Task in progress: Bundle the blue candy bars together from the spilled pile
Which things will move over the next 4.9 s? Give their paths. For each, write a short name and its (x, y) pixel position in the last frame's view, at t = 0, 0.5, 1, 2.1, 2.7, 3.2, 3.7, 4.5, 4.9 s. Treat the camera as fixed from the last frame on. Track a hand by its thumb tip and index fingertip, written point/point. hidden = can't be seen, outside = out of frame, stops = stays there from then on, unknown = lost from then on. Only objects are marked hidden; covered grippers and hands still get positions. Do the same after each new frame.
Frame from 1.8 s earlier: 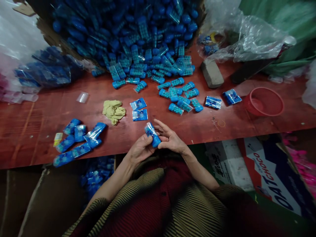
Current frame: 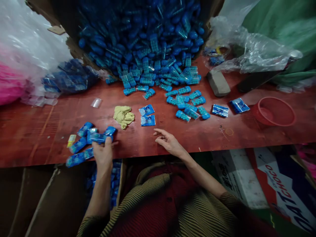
blue candy bottle with label: (119, 137) (96, 136) (90, 137) (93, 136) stops
blue label sleeve: hidden hidden hidden (147, 127) (150, 128) (152, 127) (149, 133) (155, 137) (155, 137)
right hand: (155, 140)/(152, 130) (143, 131)/(143, 118) (120, 127)/(119, 116) (150, 127)/(149, 120) (150, 126)/(151, 129) (154, 123)/(155, 130) (175, 119)/(177, 113) (152, 129)/(152, 121) (151, 130)/(151, 124)

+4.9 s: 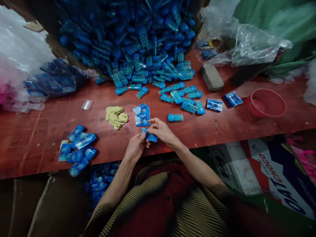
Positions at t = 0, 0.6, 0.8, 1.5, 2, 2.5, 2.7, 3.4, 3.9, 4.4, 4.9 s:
blue candy bottle: (175, 118) (173, 117) (171, 116) (164, 121) (161, 127) (159, 131) (158, 132) (149, 139) (148, 137) (150, 139) (152, 138)
blue label sleeve: (150, 136) (149, 135) (149, 135) (148, 133) (149, 136) (145, 135) (144, 136) (148, 139) (148, 137) (149, 139) (152, 138)
left hand: (147, 133)/(146, 138) (144, 133)/(146, 137) (145, 134)/(146, 138) (143, 133)/(145, 138) (144, 132)/(147, 140) (140, 133)/(142, 140) (138, 133)/(141, 140) (144, 131)/(145, 132) (147, 135)/(148, 130) (150, 136)/(151, 133) (152, 135)/(154, 133)
right hand: (146, 130)/(146, 123) (172, 121)/(171, 117) (171, 118)/(170, 114) (165, 121)/(162, 109) (163, 129)/(163, 117) (162, 135)/(163, 121) (162, 136)/(162, 123) (152, 145)/(151, 139) (154, 143)/(156, 126) (156, 145)/(154, 125) (159, 141)/(157, 125)

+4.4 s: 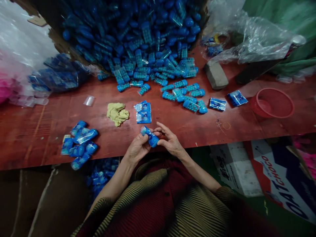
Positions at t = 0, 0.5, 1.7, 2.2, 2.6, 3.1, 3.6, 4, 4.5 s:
blue candy bottle: (150, 136) (152, 136) (152, 134) (149, 136) (126, 138) (94, 140) stops
blue label sleeve: hidden hidden hidden hidden hidden hidden (143, 117) (141, 121) (147, 125)
crumpled yellow cloth: (118, 113) (118, 113) (118, 113) (118, 113) (118, 113) (114, 111) (120, 110) (124, 114) (124, 114)
right hand: (156, 142)/(155, 123) (159, 139)/(158, 123) (156, 140)/(153, 125) (153, 140)/(149, 127) (147, 131)/(142, 124) (118, 121)/(114, 114) (147, 120)/(144, 119) (147, 124)/(142, 120) (147, 122)/(149, 125)

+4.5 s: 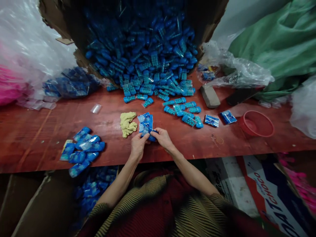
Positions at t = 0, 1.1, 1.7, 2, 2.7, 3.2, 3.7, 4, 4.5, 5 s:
blue candy bottle: (189, 120) (192, 123) (168, 128) (171, 127) (171, 127) (171, 127) (171, 127) (170, 126) (168, 129) (163, 134)
blue label sleeve: (149, 136) (151, 139) (150, 142) stops
left hand: (150, 134)/(148, 135) (148, 136)/(150, 139) (148, 140)/(147, 143) (147, 138)/(147, 142) (148, 139)/(146, 143) (149, 141)/(149, 145) (150, 140)/(149, 144) (146, 140)/(146, 146) stops
right hand: (149, 132)/(150, 135) (184, 124)/(186, 120) (164, 129)/(165, 122) (160, 131)/(162, 122) (150, 138)/(149, 130) (151, 136)/(150, 129) (151, 136)/(149, 131) (164, 128)/(168, 119) (167, 125)/(166, 122) (164, 130)/(162, 124)

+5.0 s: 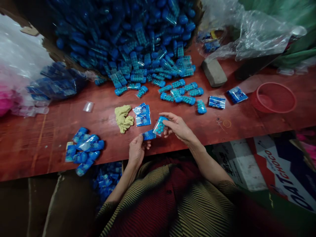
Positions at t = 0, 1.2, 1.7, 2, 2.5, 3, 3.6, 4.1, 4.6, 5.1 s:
blue candy bottle: (160, 126) (155, 133) (149, 137) (148, 138) (149, 139) (150, 137) (148, 135) (149, 137) (147, 137) (124, 138)
left hand: (143, 134)/(146, 139) (139, 135)/(141, 138) (146, 134)/(146, 133) (147, 136)/(147, 131) (150, 138)/(150, 135) stops
right hand: (161, 121)/(159, 114) (158, 134)/(160, 125) (154, 139)/(153, 135) (153, 146)/(149, 128) (155, 145)/(149, 126) (155, 141)/(150, 127) (153, 143)/(148, 129) (154, 145)/(149, 129) (153, 144)/(146, 129) (147, 125)/(146, 120)

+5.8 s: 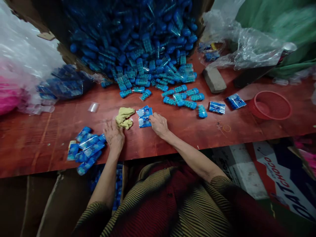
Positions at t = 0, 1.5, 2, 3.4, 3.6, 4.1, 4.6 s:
blue label sleeve: (145, 122) (149, 126) (154, 127) (154, 135) (156, 133) (155, 134) (152, 133)
left hand: (122, 127)/(115, 120) (151, 126)/(149, 127) (158, 130)/(156, 129) (154, 134)/(151, 135) (153, 133)/(151, 135) (152, 133)/(151, 136) (148, 131)/(149, 135)
right hand: (150, 120)/(150, 120) (153, 125)/(155, 129) (157, 125)/(159, 132) (156, 131)/(155, 120) (157, 132)/(156, 119) (155, 130)/(155, 121) (157, 137)/(156, 124)

